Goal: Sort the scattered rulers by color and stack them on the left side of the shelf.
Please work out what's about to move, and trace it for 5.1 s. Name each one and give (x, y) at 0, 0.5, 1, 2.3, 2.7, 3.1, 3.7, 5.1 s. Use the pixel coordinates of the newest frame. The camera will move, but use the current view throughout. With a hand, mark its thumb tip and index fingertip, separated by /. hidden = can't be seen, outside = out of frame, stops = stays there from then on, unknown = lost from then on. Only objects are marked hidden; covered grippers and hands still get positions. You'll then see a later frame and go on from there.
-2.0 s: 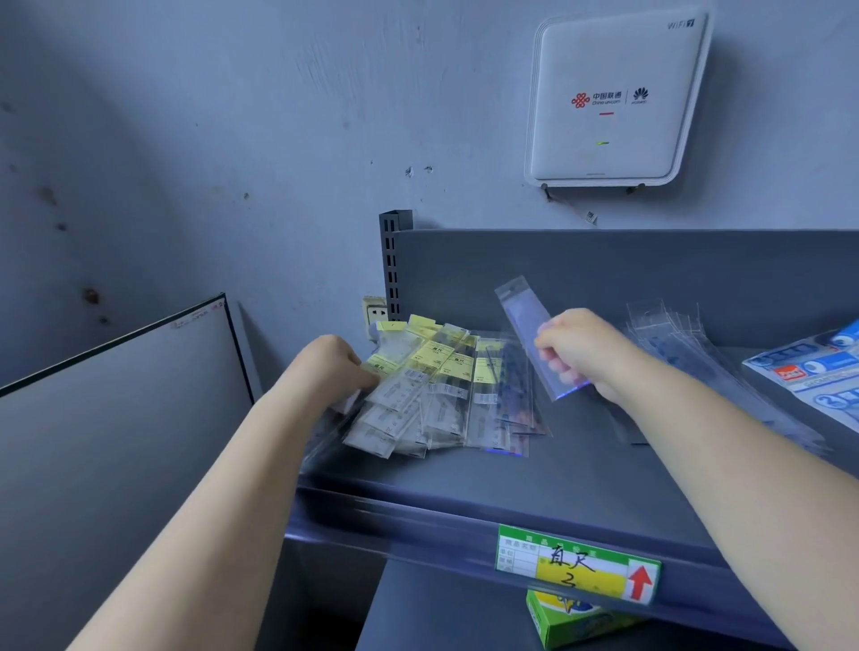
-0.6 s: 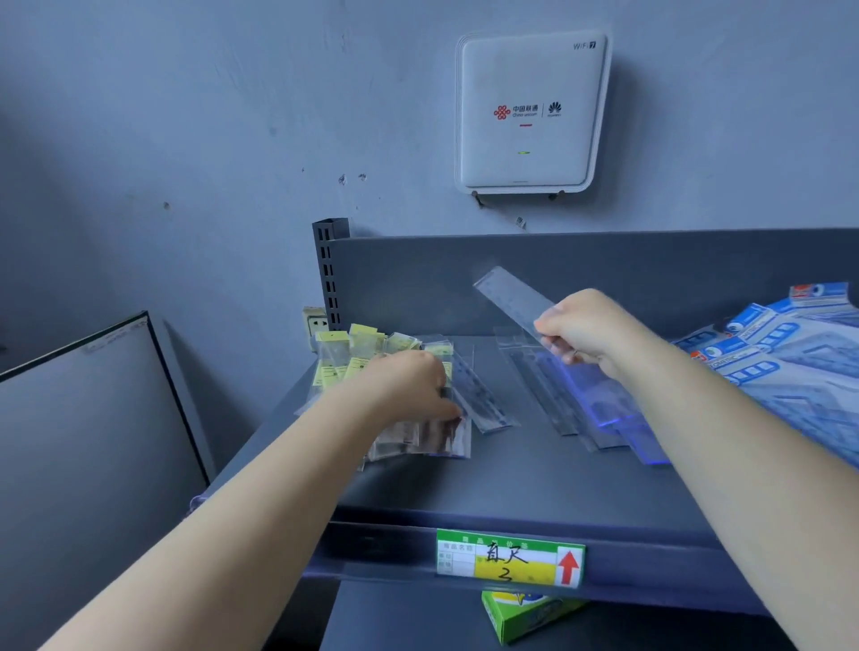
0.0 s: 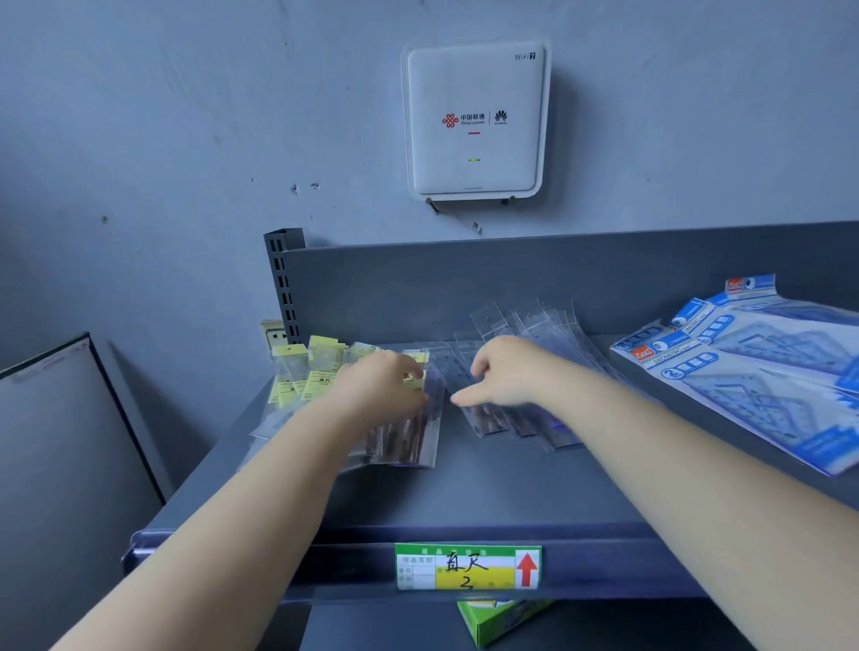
purple ruler in clear sleeve: (432, 413) (432, 413) (432, 413) (420, 381) (388, 370) (432, 335) (562, 338) hidden
clear ruler with yellow label: (415, 396) (405, 397) (404, 399) (409, 355) (374, 345) (278, 413) hidden hidden
bunch of yellow-labelled rulers: (342, 403) (335, 404) (335, 404) (325, 411) (325, 411) (325, 411) (372, 403) (374, 375)
left hand: (426, 390)/(425, 374) (419, 395)/(412, 380) (409, 401)/(417, 384) (404, 351)/(387, 340) (362, 345)/(357, 353) (303, 386)/(301, 399) (362, 384)/(346, 385) (375, 330)/(371, 331)
right hand: (452, 395)/(477, 381) (468, 376)/(464, 364) (440, 369)/(439, 361) (420, 358)/(432, 337) (390, 348)/(405, 327) (440, 327)/(446, 304) (583, 333)/(582, 322) (349, 354)/(358, 343)

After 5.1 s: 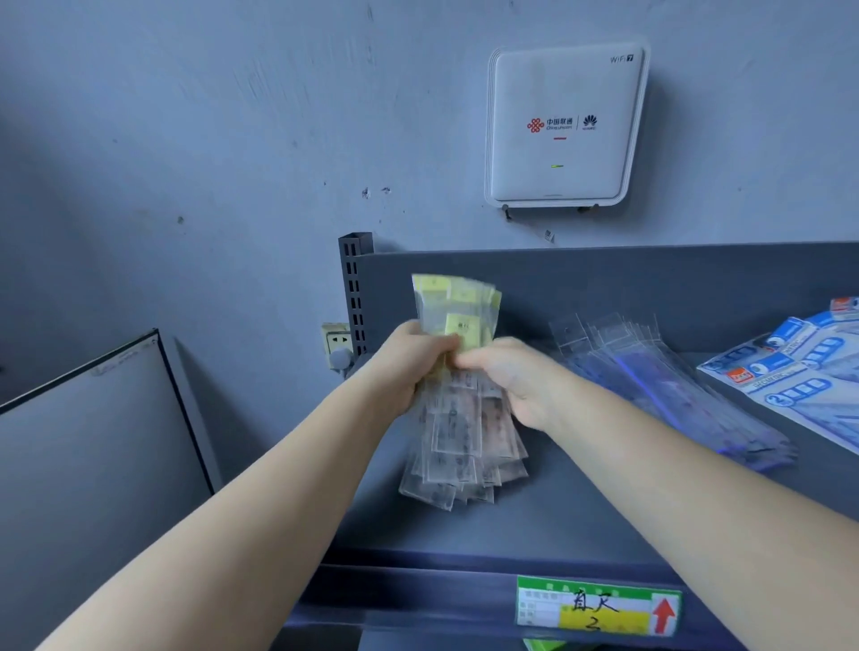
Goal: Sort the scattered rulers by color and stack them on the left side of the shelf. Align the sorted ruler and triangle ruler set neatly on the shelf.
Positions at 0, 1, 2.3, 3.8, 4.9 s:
bunch of yellow-labelled rulers: (460, 387) (430, 304) (438, 400) (422, 402) (422, 402)
bunch of purple rulers: (671, 396) (671, 396) (671, 396) (661, 388) (673, 338)
left hand: (459, 340)/(453, 340) (442, 295)/(441, 278) (409, 394)/(408, 394) (649, 379)/(638, 367) (686, 344)/(651, 306)
right hand: (436, 365)/(439, 352) (417, 353)/(426, 288) (444, 405)/(450, 399) (645, 383)/(654, 378) (638, 378)/(645, 292)

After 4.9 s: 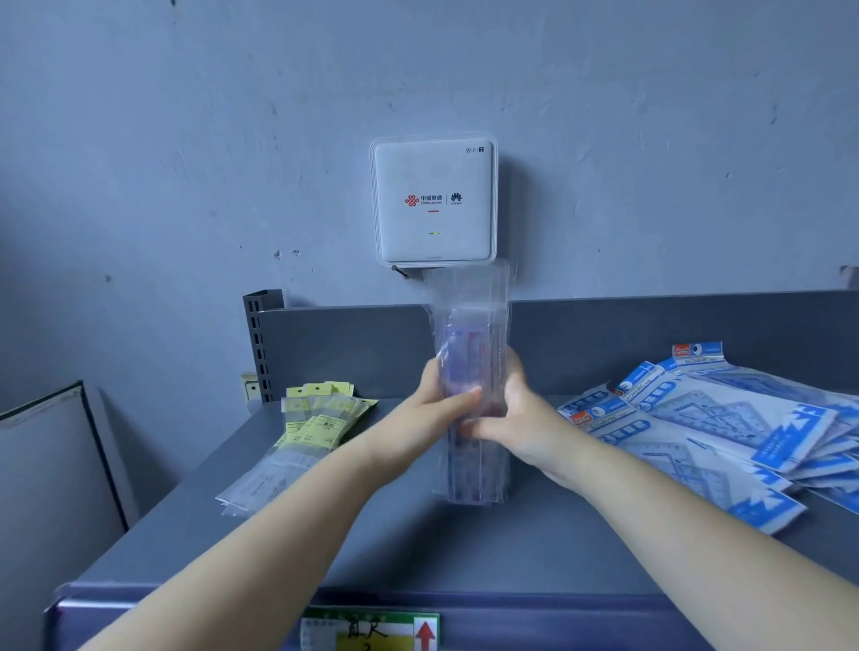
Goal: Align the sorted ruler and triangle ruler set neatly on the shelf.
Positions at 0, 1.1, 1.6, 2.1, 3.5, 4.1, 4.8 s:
bunch of purple rulers: (471, 385) (479, 450) (456, 447) (477, 456) (501, 455) stops
bunch of blue triangle ruler packs: (718, 430) (718, 430) (718, 430) (718, 430) (618, 414) (614, 426) (613, 407)
left hand: (483, 390)/(478, 356) (450, 423)/(427, 424) (428, 411)/(421, 440) (456, 406)/(426, 401) (663, 423)/(608, 417) (680, 425)/(640, 422) (729, 401)/(672, 355)
right hand: (458, 420)/(468, 344) (484, 431)/(498, 437) (458, 433)/(477, 438) (498, 424)/(528, 451) (806, 436)/(794, 395) (775, 433)/(756, 407) (780, 421)/(761, 363)

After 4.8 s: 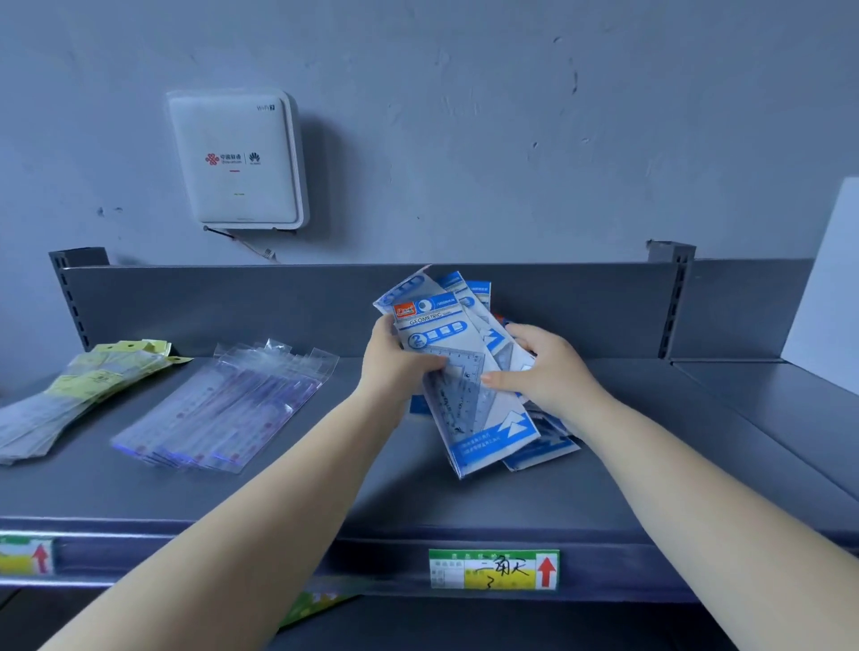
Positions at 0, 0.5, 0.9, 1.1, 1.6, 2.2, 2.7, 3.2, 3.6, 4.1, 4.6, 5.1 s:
bunch of blue triangle ruler packs: (463, 372) (481, 341) (484, 365) (488, 364) (490, 357) (502, 384) (508, 382) (519, 353) (488, 325) (495, 361) (488, 374) (486, 375)
left hand: (445, 361)/(413, 317) (468, 327)/(475, 307) (469, 352)/(485, 326) (472, 350)/(486, 328) (462, 357)/(463, 353) (454, 354)/(451, 368) (509, 355)/(461, 347) (502, 353)/(479, 312) (458, 310)/(455, 322) (510, 338)/(513, 314) (491, 292)/(449, 263) (472, 345)/(446, 315)
right hand: (474, 379)/(494, 327) (487, 352)/(508, 313) (479, 376)/(486, 335) (479, 378)/(492, 336) (482, 396)/(494, 362) (527, 369)/(537, 389) (516, 357)/(533, 380) (519, 349)/(536, 341) (497, 336)/(536, 277) (486, 375)/(509, 325) (487, 424)/(507, 340) (476, 430)/(506, 350)

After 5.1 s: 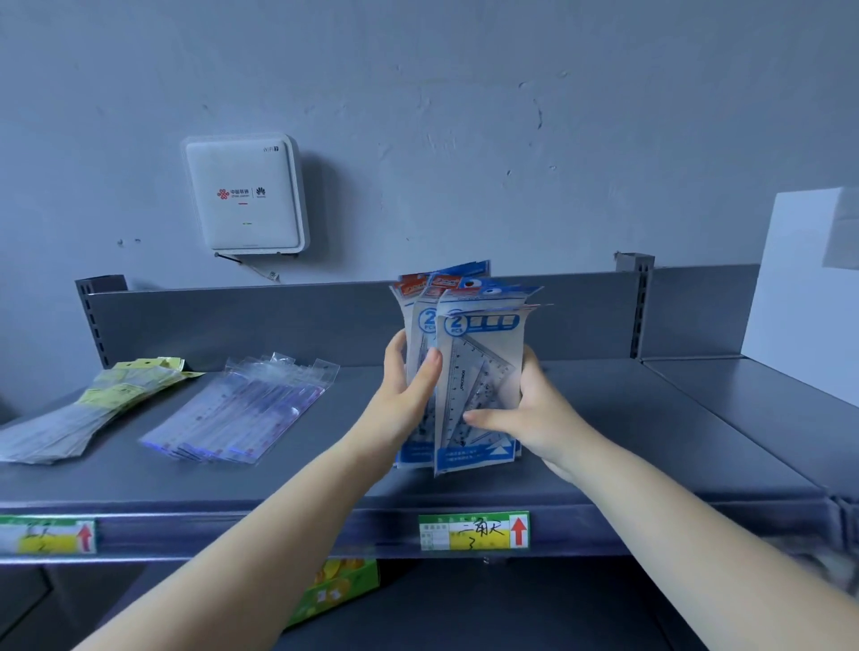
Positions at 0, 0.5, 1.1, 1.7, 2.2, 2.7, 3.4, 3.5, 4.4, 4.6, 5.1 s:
bunch of blue triangle ruler packs: (463, 370) (466, 373) (470, 368) (470, 350) (471, 362) (479, 340) (485, 380) (485, 380) (490, 379) (488, 377) (495, 393)
left hand: (446, 341)/(429, 322) (471, 431)/(442, 358) (475, 362)/(435, 296) (463, 332)/(462, 311) (472, 365)/(455, 344) (483, 345)/(465, 336) (456, 354)/(444, 371) (463, 354)/(441, 368) (466, 374)/(481, 379) (475, 373)/(488, 373) (501, 486)/(483, 397)
right hand: (457, 418)/(480, 349) (464, 452)/(494, 354) (455, 419)/(497, 306) (455, 414)/(484, 345) (457, 436)/(490, 348) (466, 394)/(475, 341) (480, 372)/(482, 378) (481, 372)/(481, 378) (487, 381)/(477, 384) (480, 388)/(466, 385) (514, 485)/(493, 399)

